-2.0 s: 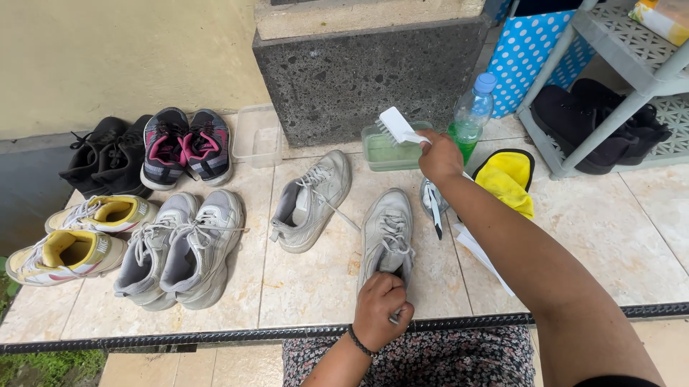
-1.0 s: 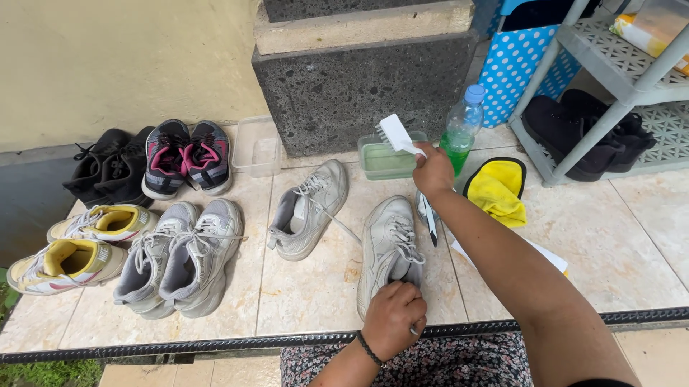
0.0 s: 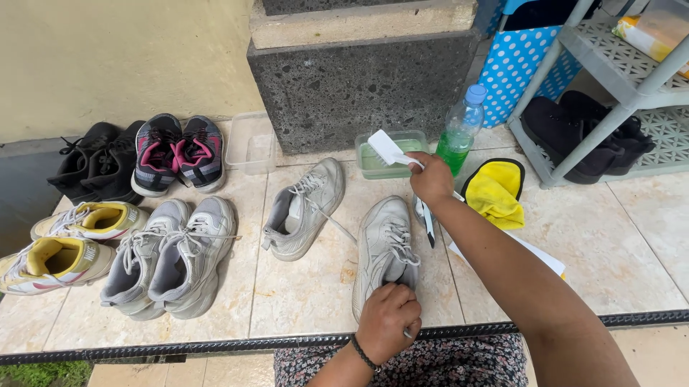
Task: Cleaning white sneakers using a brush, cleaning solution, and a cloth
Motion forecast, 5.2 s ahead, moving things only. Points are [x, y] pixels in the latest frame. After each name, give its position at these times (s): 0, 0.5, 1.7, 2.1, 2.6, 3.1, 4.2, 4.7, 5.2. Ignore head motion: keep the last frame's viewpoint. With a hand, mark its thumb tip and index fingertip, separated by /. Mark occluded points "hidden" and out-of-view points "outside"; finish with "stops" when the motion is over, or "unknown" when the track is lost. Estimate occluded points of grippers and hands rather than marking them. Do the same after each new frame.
white long-handled scrub brush: [399, 158] [403, 155] [415, 245] [411, 227] [410, 225] [416, 231] [418, 275] [414, 275] [418, 279]
white lace-up sneaker: [385, 250] [384, 247] [376, 263] [380, 258] [368, 253] [379, 267] [393, 270] stops
left hand: [411, 309]/[410, 316] [412, 310]/[412, 316] [412, 316]/[402, 325] [414, 322]/[404, 331] [388, 333]/[373, 311] [377, 270]/[355, 248] [398, 298]/[363, 251] [393, 299]/[357, 253] [394, 301]/[357, 254]
right hand: [417, 161]/[409, 149] [419, 162]/[413, 151] [428, 249]/[427, 244] [422, 234]/[422, 230] [417, 232]/[417, 225] [424, 243]/[421, 231] [423, 280]/[418, 271] [418, 282]/[413, 273] [421, 285]/[417, 278]

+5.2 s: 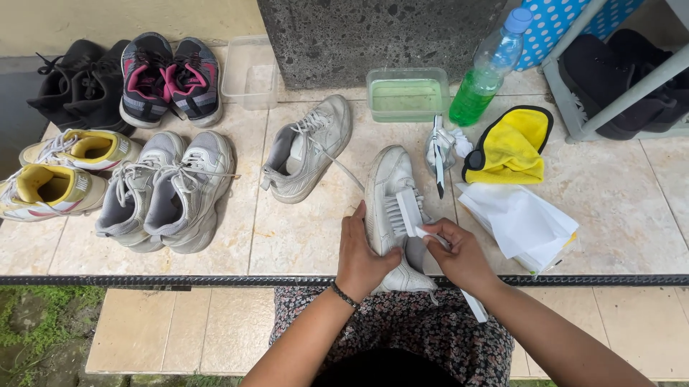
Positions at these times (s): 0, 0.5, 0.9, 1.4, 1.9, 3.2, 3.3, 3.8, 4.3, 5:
white long-handled scrub brush: [422, 232] [412, 211] [408, 212] [409, 194] [410, 178] [403, 229] [407, 203] [427, 223] [411, 239] [416, 232]
left hand: [396, 253]/[361, 203] [394, 251]/[359, 203] [394, 251]/[361, 209] [394, 251]/[364, 209] [391, 252]/[362, 208] [389, 252]/[359, 210] [390, 253]/[360, 209] [391, 248]/[355, 203] [406, 250]/[351, 200] [372, 227]/[355, 203]
right hand: [424, 239]/[421, 231] [419, 215]/[413, 208] [415, 209]/[408, 205] [417, 200]/[409, 194] [420, 182]/[414, 178] [410, 224]/[402, 220] [412, 207]/[405, 203] [438, 227]/[425, 212] [417, 242]/[407, 231] [428, 239]/[416, 231]

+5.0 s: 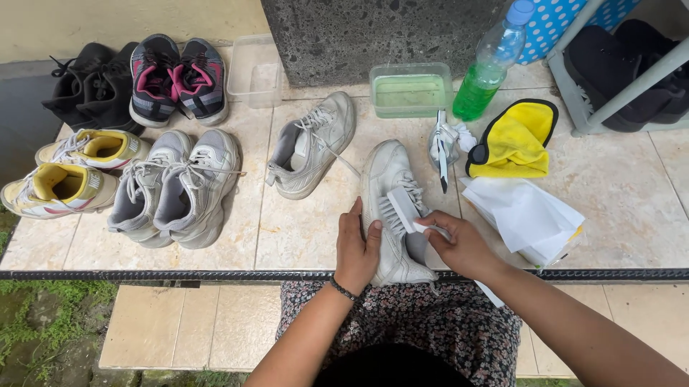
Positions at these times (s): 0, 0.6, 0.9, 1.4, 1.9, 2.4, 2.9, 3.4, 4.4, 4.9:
white long-handled scrub brush: [419, 227] [415, 215] [444, 230] [463, 148] [420, 187] [417, 180] [423, 176] [414, 187] [442, 167] [416, 213]
left hand: [375, 222]/[359, 199] [374, 221]/[355, 200] [359, 212]/[350, 194] [379, 220]/[355, 186] [370, 231]/[361, 188] [371, 243]/[363, 189] [371, 246]/[362, 188] [370, 246]/[362, 189] [362, 245]/[359, 213] [366, 244]/[360, 222]
right hand: [431, 234]/[419, 226] [426, 219]/[415, 212] [460, 227]/[445, 223] [471, 152]/[470, 137] [415, 188]/[421, 183] [412, 186]/[415, 182] [416, 178]/[423, 174] [410, 191]/[418, 189] [433, 173]/[438, 171] [413, 207]/[418, 204]

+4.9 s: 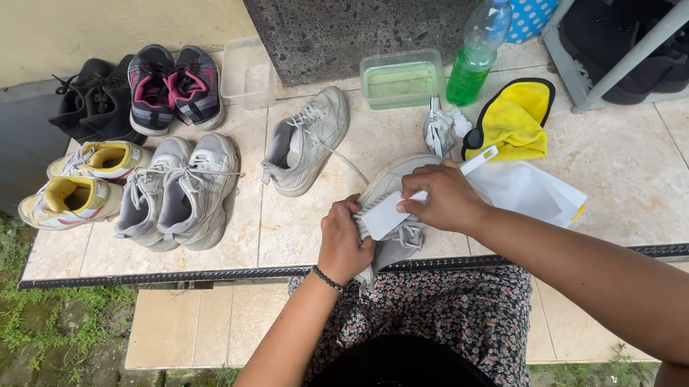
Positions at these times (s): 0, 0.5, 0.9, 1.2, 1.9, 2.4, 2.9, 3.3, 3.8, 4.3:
white long-handled scrub brush: [411, 202] [417, 198] [419, 197] [416, 197] [416, 186] [455, 151] [425, 189] [436, 178] [436, 177] [417, 198]
white lace-up sneaker: [393, 215] [391, 212] [392, 209] [391, 209] [389, 208] [390, 199] [391, 206] [392, 204] [390, 207] [393, 210]
left hand: [364, 236]/[355, 214] [362, 234]/[354, 208] [365, 235]/[356, 208] [369, 233]/[355, 208] [366, 230]/[348, 205] [365, 217]/[354, 192] [368, 218]/[351, 194] [371, 225]/[356, 198] [372, 221]/[348, 197] [383, 223]/[352, 203]
right hand: [408, 196]/[412, 193] [416, 192]/[420, 186] [412, 200]/[415, 196] [412, 193]/[417, 188] [416, 180]/[419, 177] [453, 153]/[455, 141] [417, 188]/[415, 173] [428, 185]/[423, 172] [423, 183]/[421, 170] [409, 202]/[407, 189]

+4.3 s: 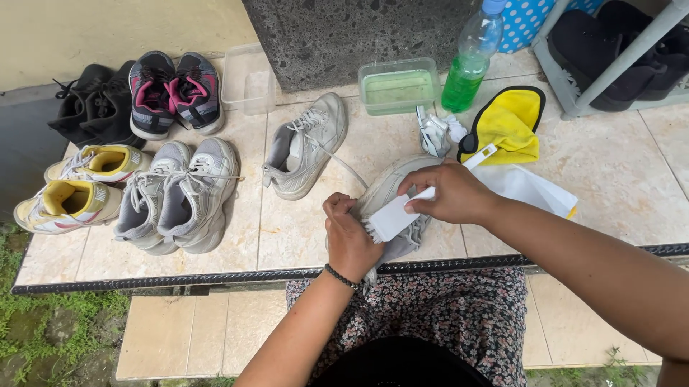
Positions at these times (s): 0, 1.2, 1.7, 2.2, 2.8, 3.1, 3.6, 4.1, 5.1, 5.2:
white long-handled scrub brush: [417, 200] [454, 162] [413, 195] [455, 156] [421, 170] [404, 199] [443, 148] [422, 163] [448, 139] [453, 141]
white lace-up sneaker: [394, 211] [399, 206] [398, 220] [403, 210] [401, 210] [396, 223] [401, 207] [397, 210] [382, 201] [381, 198]
left hand: [384, 224]/[354, 204] [387, 230]/[357, 206] [386, 234]/[364, 214] [387, 234]/[365, 215] [392, 233]/[366, 219] [387, 230]/[363, 215] [387, 230]/[363, 218] [388, 231]/[363, 216] [357, 213]/[355, 196] [355, 213]/[352, 197]
right hand: [409, 204]/[407, 192] [442, 168]/[439, 155] [414, 183]/[410, 177] [446, 158]/[444, 152] [419, 175]/[415, 170] [407, 188]/[401, 183] [434, 155]/[432, 150] [420, 167]/[418, 161] [436, 147]/[434, 133] [440, 145]/[438, 132]

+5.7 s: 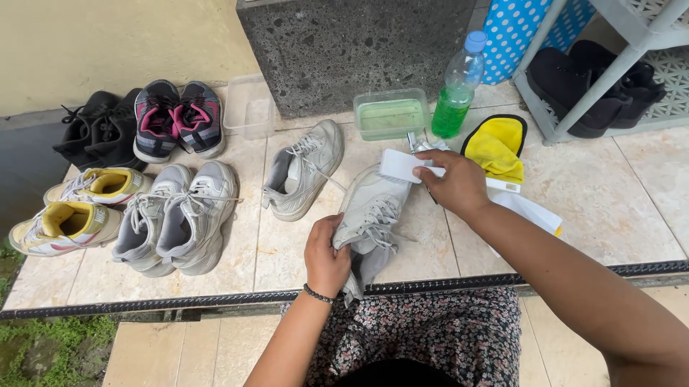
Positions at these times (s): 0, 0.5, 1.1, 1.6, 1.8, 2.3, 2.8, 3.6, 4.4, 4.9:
white long-handled scrub brush: [426, 171] [407, 189] [431, 175] [408, 195] [422, 180] [447, 164] [416, 202] [428, 184] [420, 207] [427, 185]
white lace-up sneaker: [371, 221] [374, 227] [368, 221] [370, 230] [365, 226] [354, 226] [362, 222] [355, 209] [360, 213] [362, 211]
left hand: [347, 235]/[344, 221] [350, 238]/[346, 223] [344, 241]/[342, 226] [348, 243]/[344, 228] [344, 244]/[342, 229] [327, 242]/[325, 225] [331, 237]/[333, 222] [323, 228]/[328, 220] [329, 221]/[335, 222] [329, 217]/[333, 213]
right hand: [416, 174]/[412, 161] [406, 184]/[401, 171] [419, 181]/[415, 168] [402, 192]/[397, 179] [414, 183]/[410, 170] [442, 163]/[444, 150] [412, 198]/[408, 185] [423, 181]/[421, 166] [415, 206]/[409, 191] [424, 184]/[420, 170]

